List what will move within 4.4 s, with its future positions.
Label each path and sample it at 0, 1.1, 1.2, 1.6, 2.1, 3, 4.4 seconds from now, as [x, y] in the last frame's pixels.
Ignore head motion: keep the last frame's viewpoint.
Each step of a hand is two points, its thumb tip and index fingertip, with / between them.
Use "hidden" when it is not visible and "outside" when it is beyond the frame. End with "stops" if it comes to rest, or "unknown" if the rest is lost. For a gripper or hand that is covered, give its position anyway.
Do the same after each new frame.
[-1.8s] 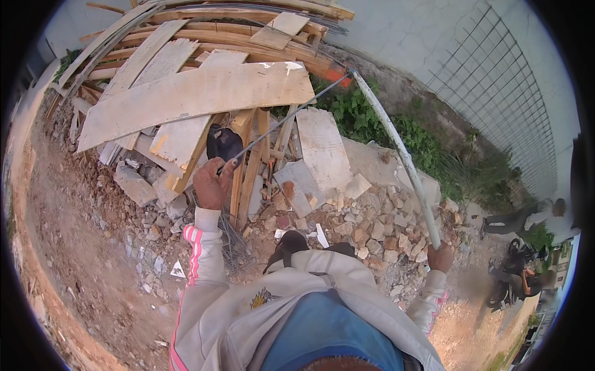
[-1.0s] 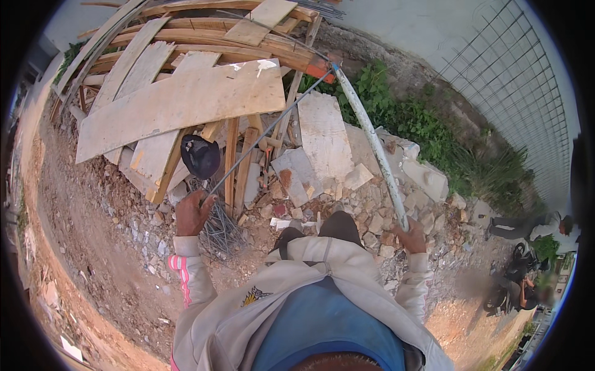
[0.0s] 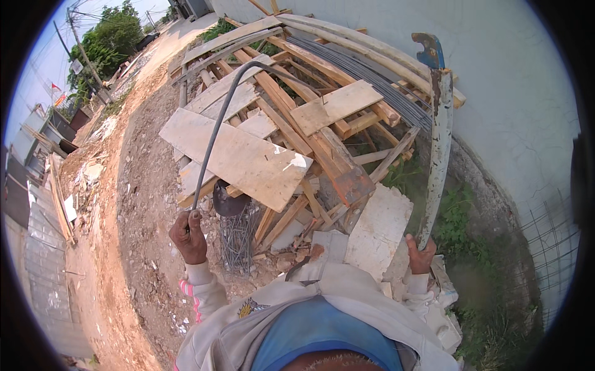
thin gray steel rebar: [244, 69] [287, 140] [305, 152] [343, 167] [341, 163] [335, 164] [344, 159]
white pipe bending tool with blue head: [440, 148] [420, 187] [430, 204] [456, 223] [453, 217] [430, 224] [432, 233]
left hand: [195, 211]/[198, 217] [217, 203]/[217, 203] [231, 202]/[229, 199] [244, 204]/[242, 198] [231, 217]/[226, 216] [235, 199]/[228, 193] [329, 164]/[328, 158]
right hand: [409, 236]/[414, 243] [394, 266]/[400, 269] [396, 279]/[400, 283] [419, 289]/[424, 296] [417, 290]/[427, 292] [395, 293]/[402, 298] [466, 263]/[473, 260]

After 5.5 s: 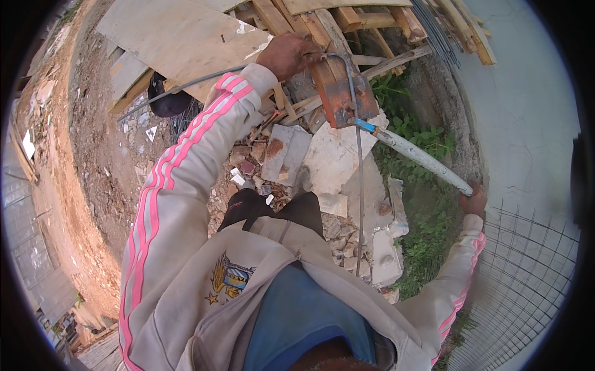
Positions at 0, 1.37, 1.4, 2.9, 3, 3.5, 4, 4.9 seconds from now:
thin gray steel rebar: [346, 58] [318, 64] [318, 61] [290, 64] [291, 64] [294, 55] [301, 57] [98, 79]
white pipe bending tool with blue head: [418, 156] [389, 221] [388, 221] [337, 247] [337, 249] [335, 242] [334, 223] [361, 260]
left hand: [316, 57]/[317, 51] [230, 218]/[237, 198] [229, 216]/[236, 197] [186, 131]/[194, 114] [186, 132]/[194, 119] [187, 124]/[192, 114] [205, 147]/[210, 131] [161, 189]/[197, 200]
right hand: [463, 189]/[469, 183] [373, 266]/[384, 272] [371, 265]/[383, 271] [272, 321]/[278, 330] [269, 321]/[276, 330] [259, 319]/[266, 327] [279, 285]/[289, 287] [292, 267]/[303, 261]

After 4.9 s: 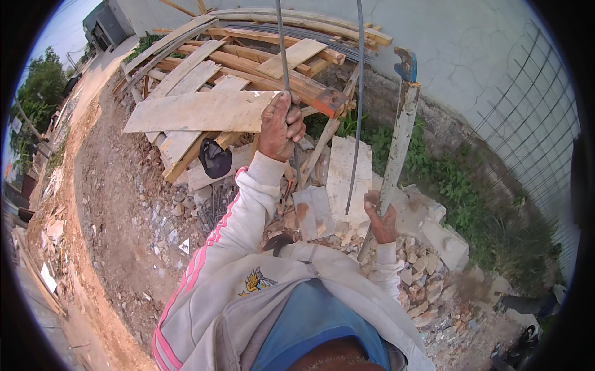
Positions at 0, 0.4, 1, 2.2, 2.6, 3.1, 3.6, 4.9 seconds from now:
thin gray steel rebar: [282, 42] outside [233, 92] [320, 75] [332, 71] [341, 73] [343, 71] [260, 142]
white pipe bending tool with blue head: [397, 153] [375, 128] [374, 96] [452, 74] outside outside [309, 4] outside
left hand: [282, 94]/[296, 103] [291, 102]/[298, 105] [337, 129]/[331, 125] [289, 20]/[299, 26] [289, 23]/[298, 28] [293, 25]/[294, 26] [307, 34]/[305, 37] [224, 97]/[225, 99]
right hand: [366, 200]/[371, 196] [364, 192]/[368, 197] [399, 160]/[411, 154] [400, 101]/[407, 106] [366, 27]/[372, 31] outside outside outside

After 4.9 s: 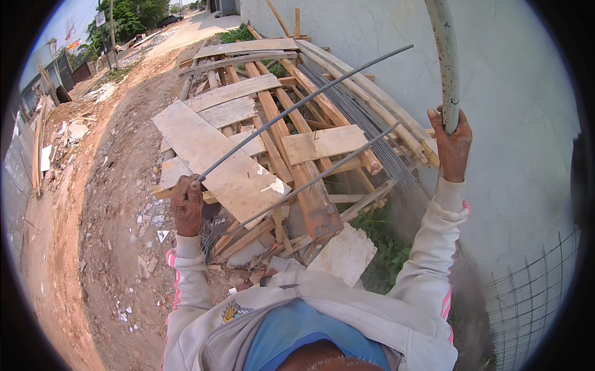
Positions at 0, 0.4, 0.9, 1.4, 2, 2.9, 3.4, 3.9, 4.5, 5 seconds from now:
thin gray steel rebar: [206, 241] [186, 190] [216, 149] [284, 136] [290, 145] [297, 133] [306, 137] [322, 179] [323, 185] [321, 185]
white pipe bending tool with blue head: [448, 65] [374, 169] [372, 216] [367, 232] [366, 250] [357, 238] [397, 296] [380, 282] [389, 265] [386, 272]
left hand: [195, 181]/[201, 180] [206, 155]/[208, 153] [257, 130]/[256, 131] [285, 139]/[287, 133] [279, 154]/[279, 146] [288, 135]/[289, 135] [291, 136]/[286, 132] [286, 133]/[280, 136] stops
right hand: [433, 110]/[441, 114] [398, 200]/[404, 185] [390, 246]/[400, 236] [359, 278]/[369, 278] [348, 275]/[354, 278] [339, 260]/[343, 263] [369, 323]/[375, 328] [396, 294]/[403, 292] [411, 266]/[415, 261] [412, 279]/[420, 271]

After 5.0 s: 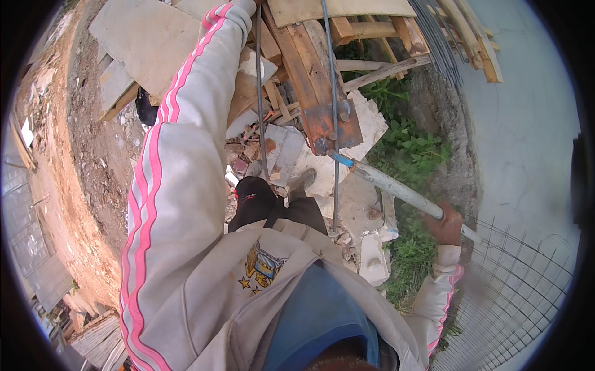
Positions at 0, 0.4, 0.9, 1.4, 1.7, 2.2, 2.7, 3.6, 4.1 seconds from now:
thin gray steel rebar: [331, 51] [337, 54] [351, 38] [357, 35] outside outside outside stops
white pipe bending tool with blue head: [402, 191] [400, 194] [369, 225] [346, 243] [352, 242] [346, 244] [346, 252] [340, 258] [336, 253]
right hand: [428, 214]/[440, 210] [442, 229]/[445, 227] [354, 301]/[363, 303] [308, 302]/[318, 310] [316, 307]/[329, 307] [308, 322]/[325, 324] [310, 327]/[323, 326] [305, 314]/[314, 317] [289, 324]/[306, 332]

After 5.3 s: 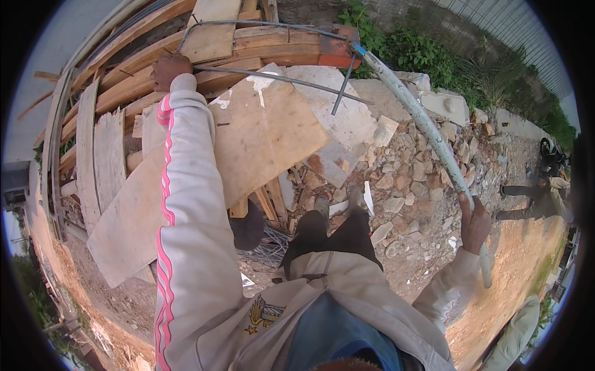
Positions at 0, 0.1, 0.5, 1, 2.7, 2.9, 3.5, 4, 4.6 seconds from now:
thin gray steel rebar: [188, 33] [187, 35] [191, 37] [185, 41] [151, 51] [157, 53] [177, 55] [182, 41] [180, 56]
white pipe bending tool with blue head: [433, 137] [435, 128] [431, 119] [434, 92] [387, 22] [384, 25] [382, 19] [371, 26] [400, 47]
left hand: [177, 55]/[170, 59] [178, 56]/[171, 59] [181, 54]/[173, 57] [178, 57]/[169, 67] [153, 62]/[151, 50] [155, 75]/[154, 64] [176, 76]/[173, 76] [177, 62]/[170, 63] [169, 75]/[162, 78]
right hand: [463, 195]/[473, 199] [468, 190]/[479, 194] [463, 185]/[476, 183] [447, 172]/[451, 168] [372, 47]/[371, 48] [370, 49]/[370, 51] [373, 51]/[375, 52] [375, 54]/[379, 52] [434, 55]/[439, 51]

